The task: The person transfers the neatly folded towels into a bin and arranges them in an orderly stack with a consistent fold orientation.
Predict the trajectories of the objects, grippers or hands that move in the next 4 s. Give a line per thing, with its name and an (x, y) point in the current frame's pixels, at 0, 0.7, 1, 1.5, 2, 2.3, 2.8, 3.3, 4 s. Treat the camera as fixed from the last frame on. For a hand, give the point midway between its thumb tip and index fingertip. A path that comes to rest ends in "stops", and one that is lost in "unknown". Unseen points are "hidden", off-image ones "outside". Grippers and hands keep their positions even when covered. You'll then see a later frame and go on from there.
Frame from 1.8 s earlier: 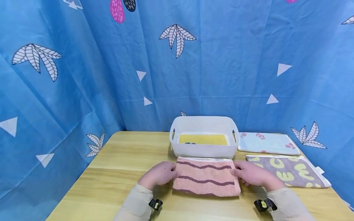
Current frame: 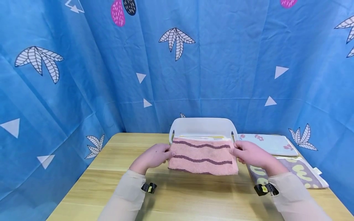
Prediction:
pink towel with wavy stripes: (202, 157) (203, 143) (202, 137) (203, 132) (203, 128) (203, 128) (203, 128) (201, 140) (201, 140)
left hand: (172, 155) (173, 143) (174, 138) (175, 131) stops
right hand: (231, 154) (229, 140) (228, 134) (227, 128) stops

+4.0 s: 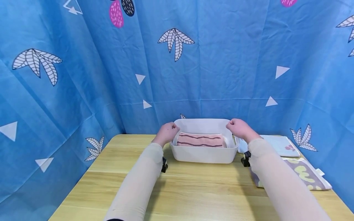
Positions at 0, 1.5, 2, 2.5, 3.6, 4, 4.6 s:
purple towel with yellow letters: (298, 173) (298, 173) (298, 173) (298, 173) (282, 175) (280, 177) (270, 182)
left hand: (175, 130) (170, 135) stops
right hand: (228, 127) (233, 131) (247, 143) (256, 158) (256, 172) (251, 175) (239, 179)

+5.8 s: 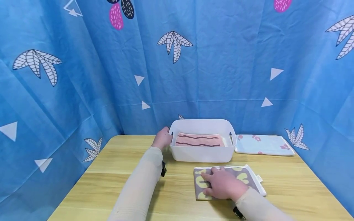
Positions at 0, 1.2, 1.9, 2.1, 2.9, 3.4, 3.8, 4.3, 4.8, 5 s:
purple towel with yellow letters: (228, 182) (209, 183) stops
left hand: (169, 135) (169, 135) (169, 134) (170, 137) (174, 162) (176, 172) (176, 177) (177, 183) (177, 185) (177, 186)
right hand: (201, 184) (181, 185) (196, 176) (205, 173) (227, 169) (230, 171) (231, 175) (233, 179) stops

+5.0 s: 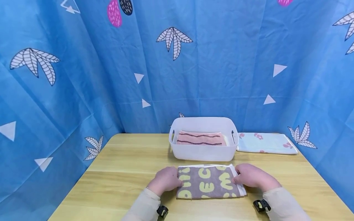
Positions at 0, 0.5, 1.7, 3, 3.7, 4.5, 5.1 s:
purple towel with yellow letters: (210, 182) (210, 182) (207, 179) (207, 173) (206, 169) (205, 163) (204, 156)
left hand: (176, 185) (176, 185) (173, 179) (171, 174) (168, 170) (169, 164) (168, 157)
right hand: (234, 180) (233, 179) (231, 176) (233, 168) (235, 165) (235, 160) (234, 154)

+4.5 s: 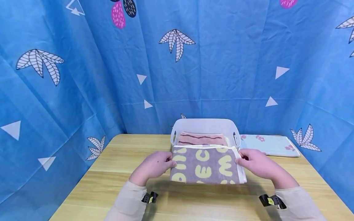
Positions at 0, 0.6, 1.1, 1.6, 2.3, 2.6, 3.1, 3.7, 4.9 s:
purple towel with yellow letters: (207, 165) (206, 157) (206, 151) (205, 147) (205, 136) (204, 133) (204, 129) (204, 128) (205, 130)
left hand: (171, 165) (170, 158) (170, 151) (171, 147) (172, 137) (172, 132) (173, 128) (174, 125) (176, 130)
right hand: (237, 162) (236, 155) (236, 150) (235, 145) (232, 135) (232, 131) (229, 126) (228, 124) (227, 128)

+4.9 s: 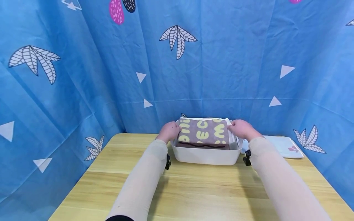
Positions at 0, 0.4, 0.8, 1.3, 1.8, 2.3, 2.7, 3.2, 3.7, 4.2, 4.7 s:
purple towel with yellow letters: (206, 131) (204, 140) stops
right hand: (229, 129) (230, 129) (230, 129) (230, 129) (230, 130) (230, 130) (230, 128) (238, 126) (249, 132) (252, 137) (254, 141)

